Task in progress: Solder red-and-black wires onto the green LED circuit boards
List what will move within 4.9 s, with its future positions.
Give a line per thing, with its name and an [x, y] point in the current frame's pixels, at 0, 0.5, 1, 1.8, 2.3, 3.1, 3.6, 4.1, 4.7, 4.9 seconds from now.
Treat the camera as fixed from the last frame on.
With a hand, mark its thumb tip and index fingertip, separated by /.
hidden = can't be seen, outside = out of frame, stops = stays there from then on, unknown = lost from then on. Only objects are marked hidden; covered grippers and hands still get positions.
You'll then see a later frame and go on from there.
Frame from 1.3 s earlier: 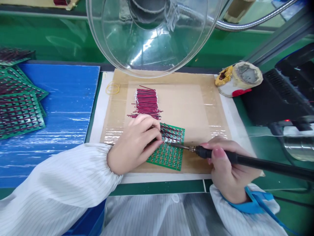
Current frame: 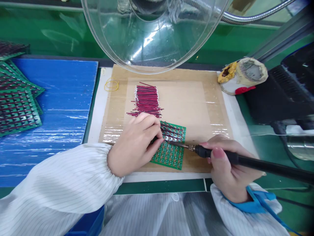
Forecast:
black soldering iron: [226, 157] [256, 145] [283, 109] [255, 139] [234, 154] [230, 154] [229, 155] [231, 152] [234, 148] [237, 149]
red-and-black wire: hidden hidden hidden [150, 108] [164, 138] [165, 138] [165, 138] [166, 138] hidden hidden
left hand: [162, 138]/[160, 140] [164, 135]/[160, 137] [152, 110]/[153, 109] [148, 108]/[152, 108] [165, 137]/[165, 139] [166, 137]/[165, 140] [165, 138]/[165, 139] [165, 136]/[165, 139] [152, 113]/[152, 110] [148, 111]/[150, 110]
right hand: [209, 149]/[204, 147] [251, 135]/[236, 136] [271, 104]/[283, 87] [234, 134]/[244, 120] [228, 144]/[216, 144] unknown

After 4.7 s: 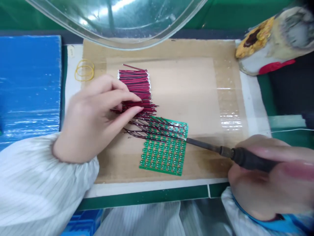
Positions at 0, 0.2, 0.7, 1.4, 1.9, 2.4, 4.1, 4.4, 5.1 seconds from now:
black soldering iron: [262, 165] [265, 166] [268, 166] [285, 176] [273, 182] [274, 185] hidden [237, 159] [312, 172]
red-and-black wire: [141, 106] [143, 105] [145, 111] [165, 138] [167, 144] [167, 143] hidden hidden hidden
red-and-black wire: hidden hidden hidden hidden hidden hidden hidden [147, 116] [179, 135]
left hand: [141, 110]/[142, 106] [137, 107]/[140, 106] [139, 114]/[147, 113] [156, 142]/[164, 136] [167, 143]/[167, 145] [168, 143]/[166, 144] [138, 105]/[144, 106] [149, 117]/[154, 115] [169, 150]/[178, 141]
right hand: [301, 166]/[253, 153] [291, 161]/[249, 153] [289, 159]/[254, 151] [280, 159]/[254, 156] [255, 161]/[238, 159] [258, 164]/[240, 162] unknown

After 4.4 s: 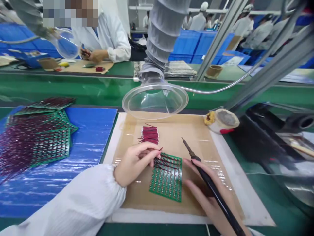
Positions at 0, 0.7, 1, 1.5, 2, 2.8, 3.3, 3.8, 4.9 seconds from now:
black soldering iron: [212, 186] [244, 190] [239, 195] [239, 194] [236, 194] [233, 191] [238, 192] stops
red-and-black wire: [158, 151] [175, 166] [175, 173] [175, 170] [173, 173] [173, 171] hidden hidden hidden
left hand: [159, 152]/[161, 151] [169, 174]/[175, 170] [173, 173]/[173, 174] [171, 170]/[175, 170] [173, 172]/[173, 174] [172, 172]/[171, 174] [175, 173]/[171, 175] [152, 137]/[152, 139] [174, 170]/[177, 172]
right hand: [190, 181]/[193, 161] [236, 182]/[224, 178] [229, 186]/[218, 184] [229, 183]/[218, 181] [224, 183]/[215, 182] [217, 180]/[211, 178] [237, 185]/[224, 181] unknown

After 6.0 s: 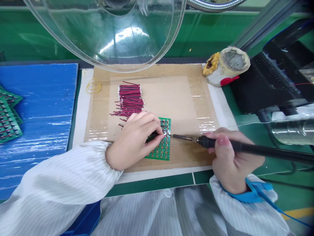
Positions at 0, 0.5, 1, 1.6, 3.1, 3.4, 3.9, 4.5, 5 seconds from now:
black soldering iron: [231, 145] [255, 135] [247, 103] [190, 143] [195, 151] [198, 152] [193, 151] [215, 146] [221, 146]
red-and-black wire: hidden hidden hidden [132, 104] [135, 142] [135, 142] [135, 141] hidden hidden
left hand: [162, 134]/[161, 136] [164, 135]/[162, 137] [134, 104]/[134, 106] [132, 105]/[134, 106] [135, 140]/[133, 143] [135, 141]/[134, 143] [135, 140]/[134, 143] [135, 116]/[135, 116] [135, 113]/[137, 111]
right hand: [218, 137]/[209, 137] [265, 129]/[241, 126] [213, 109]/[227, 84] [164, 146]/[169, 116] [179, 145]/[173, 144] [184, 145]/[176, 145] [179, 146]/[172, 144] [212, 137]/[198, 139] [219, 137]/[204, 138]

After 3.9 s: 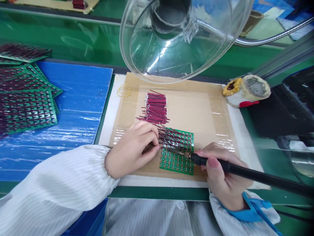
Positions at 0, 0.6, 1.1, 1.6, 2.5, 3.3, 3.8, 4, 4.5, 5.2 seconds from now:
black soldering iron: [222, 165] [246, 164] [251, 165] [237, 167] [228, 168] [241, 168] [259, 171] [258, 170] [257, 171] [237, 171]
red-and-black wire: hidden hidden [164, 118] [163, 145] [161, 148] [162, 147] hidden hidden hidden hidden
red-and-black wire: hidden hidden hidden hidden hidden hidden hidden hidden [162, 120] [166, 150]
left hand: [158, 146]/[156, 148] [161, 123]/[160, 123] [163, 120]/[164, 119] [164, 147]/[165, 148] [164, 148]/[160, 150] [163, 148]/[160, 150] [167, 120]/[165, 123] [162, 117]/[162, 115] [158, 123]/[161, 119] [168, 149]/[167, 151]
right hand: [204, 158]/[199, 155] [243, 155]/[226, 155] [249, 156]/[231, 155] [223, 158]/[213, 157] [213, 158]/[207, 157] [236, 159]/[222, 158] [258, 161]/[238, 158] [261, 162]/[238, 159] [257, 161]/[236, 159] [223, 160]/[214, 159]

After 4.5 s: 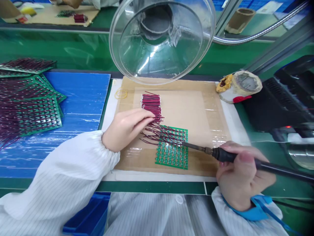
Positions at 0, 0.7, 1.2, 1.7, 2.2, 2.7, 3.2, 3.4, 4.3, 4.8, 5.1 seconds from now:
black soldering iron: [243, 161] [225, 161] [222, 160] [235, 159] [251, 159] [248, 159] [248, 159] [249, 161] [228, 163] [227, 160] [245, 160]
red-and-black wire: [156, 118] [161, 146] [161, 145] [160, 145] hidden hidden hidden hidden hidden hidden hidden
red-and-black wire: hidden hidden hidden hidden hidden [155, 119] [156, 116] [162, 123] [165, 146] stops
left hand: [151, 121]/[154, 117] [162, 145]/[161, 147] [161, 145]/[161, 148] [162, 145]/[161, 147] [159, 118]/[156, 120] [155, 120]/[155, 120] [155, 118]/[155, 116] [156, 129]/[164, 124] [167, 145]/[165, 147] stops
right hand: [242, 151]/[224, 151] [212, 152]/[204, 152] [209, 152]/[203, 151] [231, 149]/[217, 150] [246, 150]/[227, 151] [242, 149]/[224, 150] [242, 149]/[224, 151] [242, 150]/[225, 150] [214, 153]/[206, 154] [214, 152]/[207, 151] [245, 151]/[228, 151]

